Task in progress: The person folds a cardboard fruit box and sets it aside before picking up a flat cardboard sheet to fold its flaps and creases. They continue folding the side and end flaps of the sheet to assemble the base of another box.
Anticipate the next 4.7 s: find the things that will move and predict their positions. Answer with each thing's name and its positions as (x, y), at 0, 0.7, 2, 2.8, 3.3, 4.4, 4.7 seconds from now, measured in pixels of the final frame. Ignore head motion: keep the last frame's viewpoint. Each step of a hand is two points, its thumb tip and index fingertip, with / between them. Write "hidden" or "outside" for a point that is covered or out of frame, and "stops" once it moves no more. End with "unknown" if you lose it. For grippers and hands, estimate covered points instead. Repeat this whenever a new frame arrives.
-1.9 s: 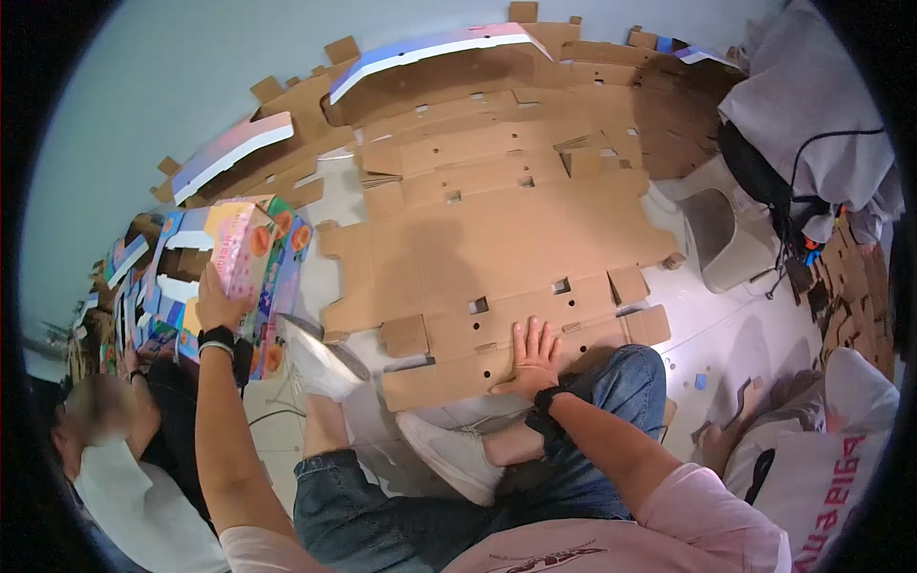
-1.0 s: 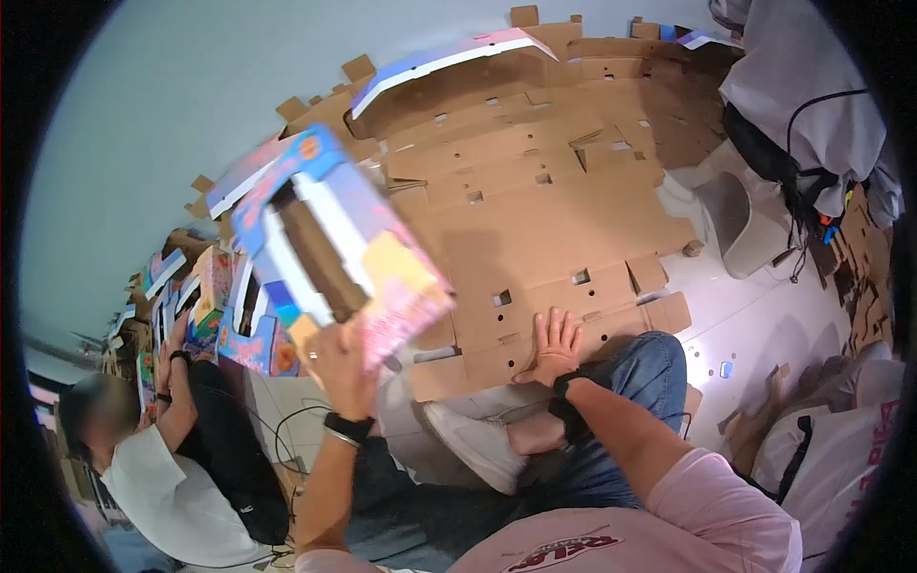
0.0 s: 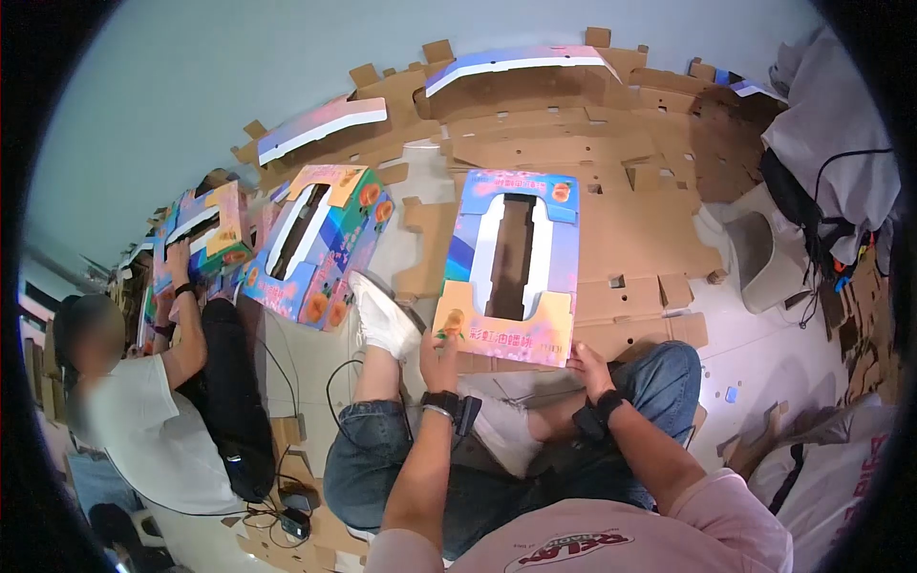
colorful cardboard peach box: (512, 268) (523, 270) (623, 170) (592, 258) (550, 311) stops
left hand: (452, 337)/(439, 326) (474, 365)/(465, 361) (484, 366)/(474, 360) (484, 367)/(474, 363) (486, 365)/(480, 342) (543, 423)/(541, 408) (496, 411)/(478, 396)
right hand: (578, 345)/(566, 344) (580, 338)/(571, 335) (659, 268)/(650, 254) (652, 344)/(629, 340) (620, 397)/(607, 371) (619, 388)/(609, 368) (620, 387)/(608, 366)

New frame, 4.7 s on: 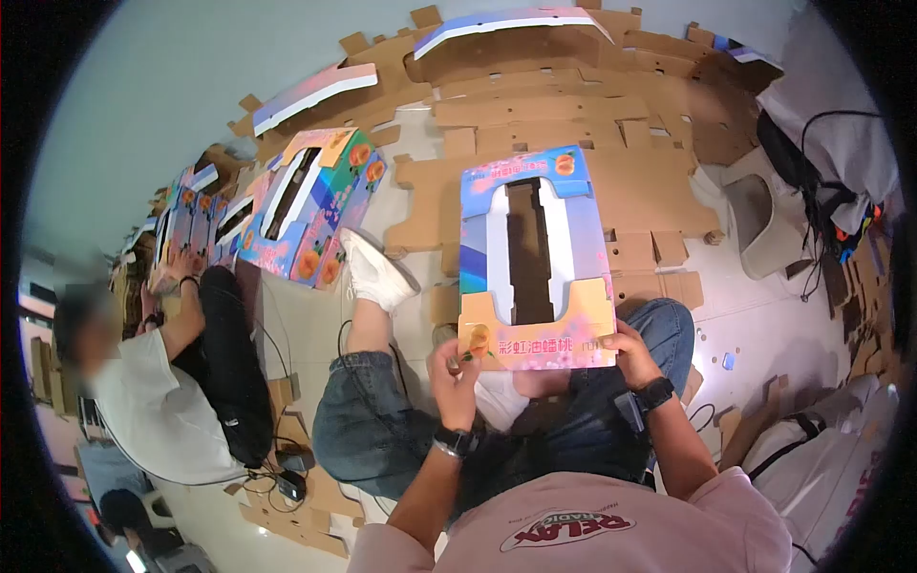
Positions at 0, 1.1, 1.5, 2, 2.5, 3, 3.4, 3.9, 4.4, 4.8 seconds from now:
colorful cardboard peach box: (533, 258) (470, 241) (477, 240) (484, 247) (490, 266) (495, 273) (494, 274) (497, 280) (499, 284) (500, 266)
left hand: (477, 359)/(459, 343) (480, 367)/(427, 319) (484, 371)/(435, 315) (473, 357)/(426, 306) (446, 361)/(438, 328) (448, 372)/(438, 339) (445, 368)/(439, 346) (434, 364)/(442, 352) (442, 373)/(444, 363) (445, 373)/(443, 355)
right hand: (605, 338)/(594, 318) (463, 321)/(483, 292) (469, 322)/(502, 315) (514, 319)/(524, 278) (593, 308)/(572, 305) (583, 319)/(563, 325) (564, 327)/(552, 316) (567, 322)/(555, 321) (573, 330)/(560, 325) (584, 338)/(575, 312)

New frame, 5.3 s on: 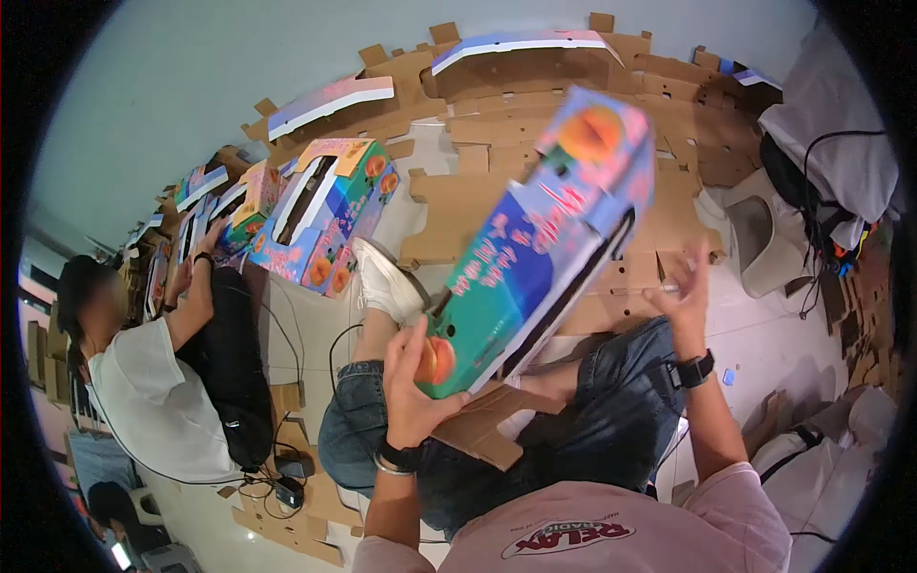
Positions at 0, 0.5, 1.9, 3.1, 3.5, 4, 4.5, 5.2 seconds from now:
colorful cardboard peach box: (533, 258) (584, 300) (532, 309) (539, 312) (540, 312) (541, 311) (532, 313) (533, 311)
left hand: (463, 392)/(420, 317) (485, 397)/(484, 329) (469, 376)/(461, 352) (619, 366)/(596, 348) (617, 354)/(600, 344) (612, 354)/(610, 328) (476, 379)/(460, 357) (475, 393)/(474, 360)
right hand: (648, 291)/(693, 240) (711, 267)/(675, 189) (598, 380)/(586, 364) (590, 415)/(585, 370) (592, 412)/(589, 363) (592, 408)/(587, 360) (589, 407)/(583, 363) (604, 388)/(599, 362)

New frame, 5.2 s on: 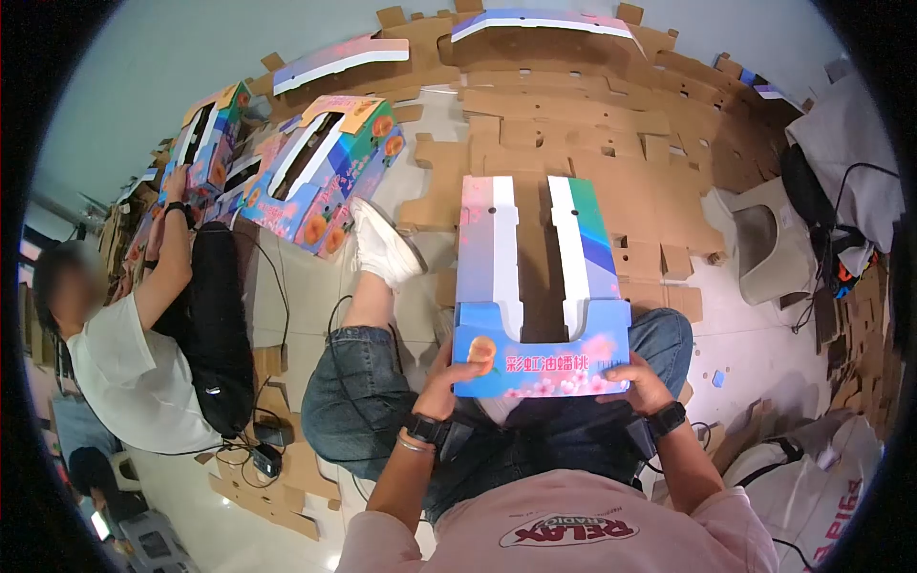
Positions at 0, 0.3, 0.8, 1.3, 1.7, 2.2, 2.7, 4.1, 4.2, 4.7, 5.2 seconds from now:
colorful cardboard peach box: (540, 286) (508, 260) (542, 242) (556, 236) (553, 243) (521, 255) (546, 274) (541, 290) (540, 290) (530, 301) (528, 303)
left hand: (474, 367)/(474, 332) (482, 361)/(445, 306) (533, 377)/(473, 302) (540, 374)/(485, 295) (525, 365)/(477, 290) (489, 356)/(463, 300) (481, 389)/(464, 322) (425, 335)/(445, 322) (440, 340)/(446, 325) (460, 393)/(461, 386) (457, 376)/(461, 376)
right hand: (607, 373)/(601, 346) (622, 330)/(637, 301) (530, 321)/(548, 289) (541, 330)/(559, 322) (560, 314)/(561, 274) (616, 312)/(613, 303) (597, 321)/(584, 309) (608, 321)/(600, 328) (605, 324)/(598, 329) (594, 326)/(584, 323) (595, 325)/(585, 326)

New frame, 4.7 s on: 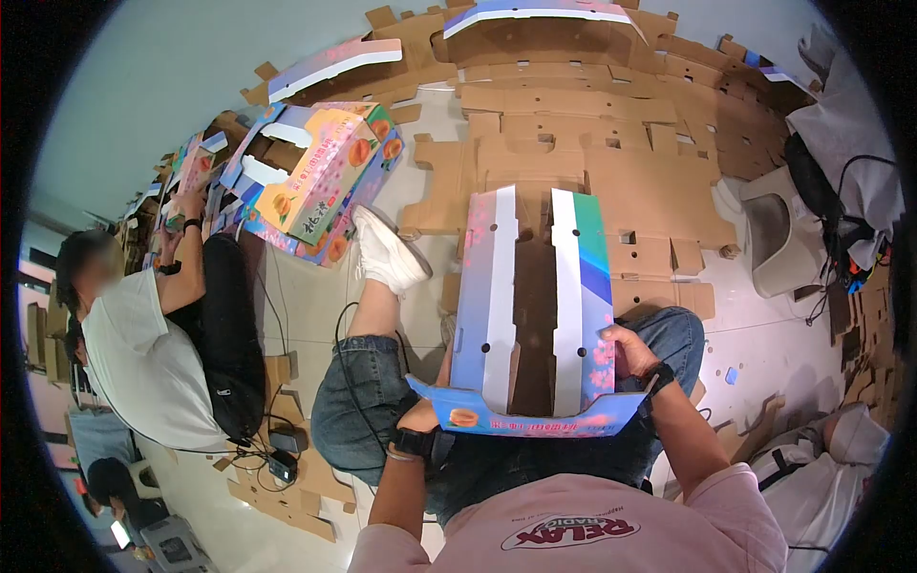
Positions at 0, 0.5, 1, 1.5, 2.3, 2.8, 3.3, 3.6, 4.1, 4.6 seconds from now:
colorful cardboard peach box: (533, 308) (530, 311) (527, 300) (524, 297) (541, 289) (546, 288) (557, 284) (558, 278) (548, 279) (537, 281)
left hand: (465, 401)/(467, 393) (460, 387)/(464, 386) (462, 375)/(448, 349) (470, 376)/(453, 331) (466, 374)/(447, 335) (464, 373)/(448, 336) (464, 368)/(465, 337) (485, 360)/(465, 297) (497, 380)/(507, 328) (396, 323)/(396, 306)
right hand: (599, 334)/(589, 329) (600, 332)/(590, 332) (591, 369)/(591, 329) (580, 402)/(611, 318) (643, 342)/(648, 307) (670, 384)/(664, 316) (689, 377)/(682, 326) (682, 377)/(683, 332) stops

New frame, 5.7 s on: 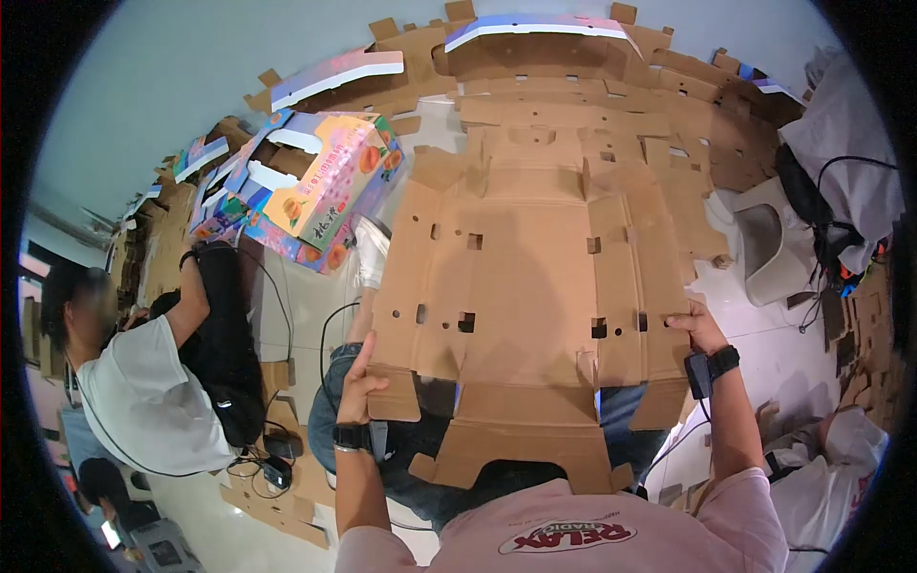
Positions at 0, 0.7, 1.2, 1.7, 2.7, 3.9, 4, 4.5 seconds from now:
colorful cardboard peach box: (533, 286) (577, 178) (560, 197) (560, 196) (557, 198) (554, 192) (558, 194) (568, 201)
left hand: (386, 385)/(376, 335) (336, 299)/(355, 285) (492, 361)/(468, 323) (506, 362)/(485, 311) (510, 345)/(494, 294) (500, 327)/(491, 276) (501, 321)/(493, 271) (496, 325)/(491, 278)
right hand: (668, 323)/(661, 303) (618, 304)/(611, 293) (625, 288)/(621, 287) (603, 297)/(601, 299) (595, 300)/(590, 304) (597, 286)/(595, 279) (630, 277)/(633, 256) (664, 322)/(668, 282)

